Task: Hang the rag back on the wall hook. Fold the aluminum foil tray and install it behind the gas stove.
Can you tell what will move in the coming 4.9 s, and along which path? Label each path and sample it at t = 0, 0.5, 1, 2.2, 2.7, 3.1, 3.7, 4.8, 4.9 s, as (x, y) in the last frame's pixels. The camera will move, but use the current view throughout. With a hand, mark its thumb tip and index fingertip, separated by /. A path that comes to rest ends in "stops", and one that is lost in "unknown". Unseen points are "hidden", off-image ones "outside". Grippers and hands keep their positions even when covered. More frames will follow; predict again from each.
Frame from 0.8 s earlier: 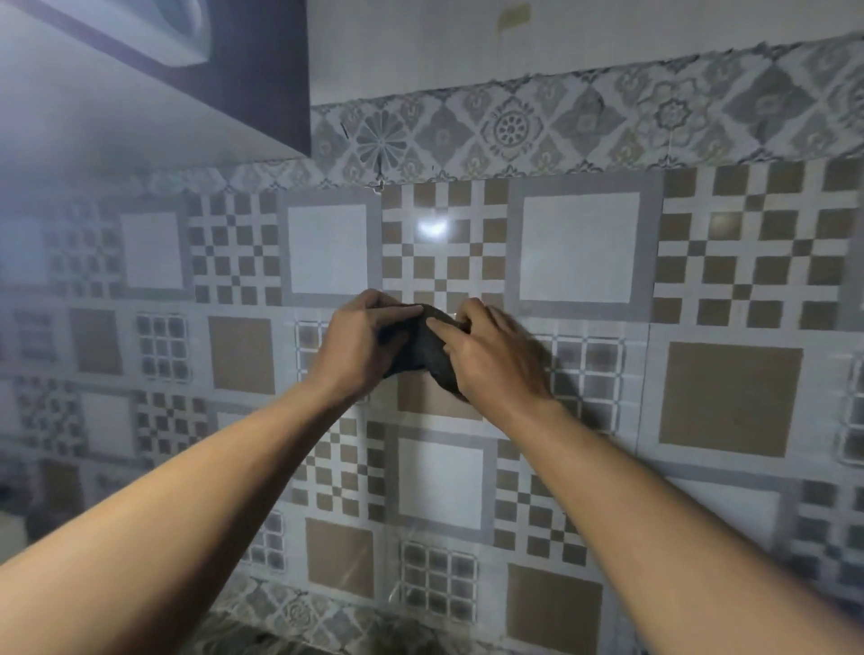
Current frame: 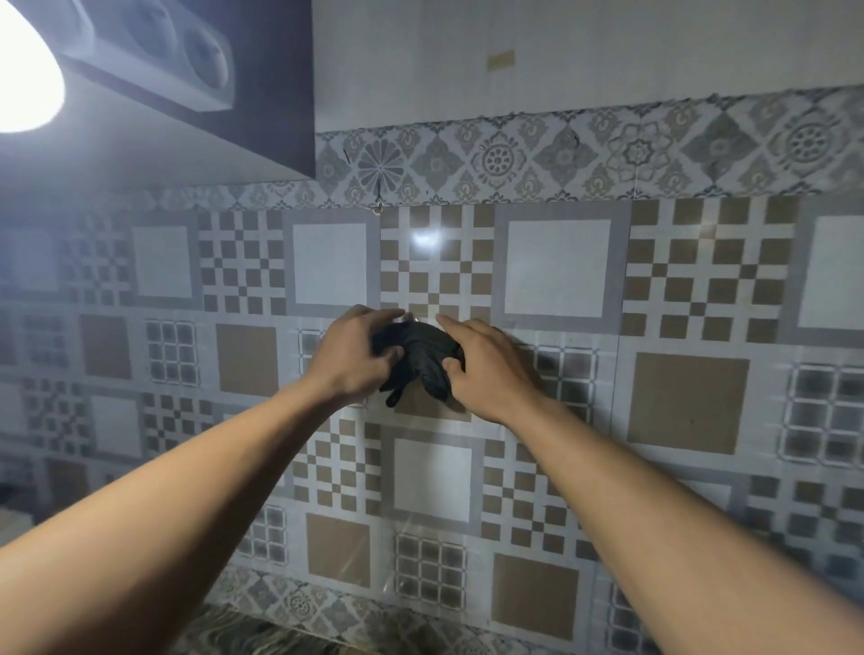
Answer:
ribbed aluminum foil tray: hidden outside outside outside outside outside outside (324, 645) (333, 636)
left hand: (400, 349)/(402, 310) (364, 415)/(337, 384) outside outside outside outside (102, 654)/(15, 606) (147, 626)/(158, 572) (155, 637)/(170, 589)
right hand: (446, 355)/(441, 308) (431, 409)/(428, 365) outside/(254, 625) outside outside outside (279, 614)/(259, 607) (386, 542)/(347, 518) (394, 532)/(356, 508)

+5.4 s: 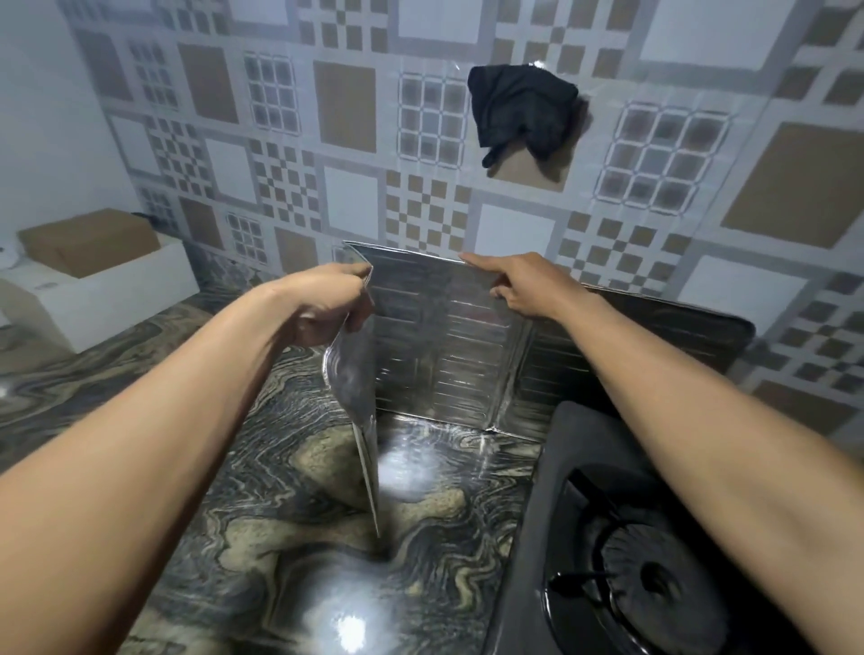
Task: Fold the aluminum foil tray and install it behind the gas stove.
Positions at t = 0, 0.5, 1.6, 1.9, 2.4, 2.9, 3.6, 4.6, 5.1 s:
ribbed aluminum foil tray: (466, 344) (563, 351) (682, 379) (715, 386) (719, 400) (713, 377) (698, 389) (694, 381) (713, 384)
left hand: (354, 323)/(393, 277) (437, 334)/(482, 277) (547, 351)/(598, 306) (601, 394)/(614, 362) (585, 401)/(597, 382) (579, 390)/(585, 330) (555, 385)/(598, 306) (572, 356)/(591, 278) (686, 371)/(703, 301)
right hand: (504, 285)/(463, 252) (633, 306)/(592, 267) (693, 326)/(658, 280) (714, 333)/(678, 287) (630, 328)/(607, 268) (571, 351)/(577, 278) (590, 347)/(602, 270) (645, 345)/(627, 305) (753, 395)/(765, 342)

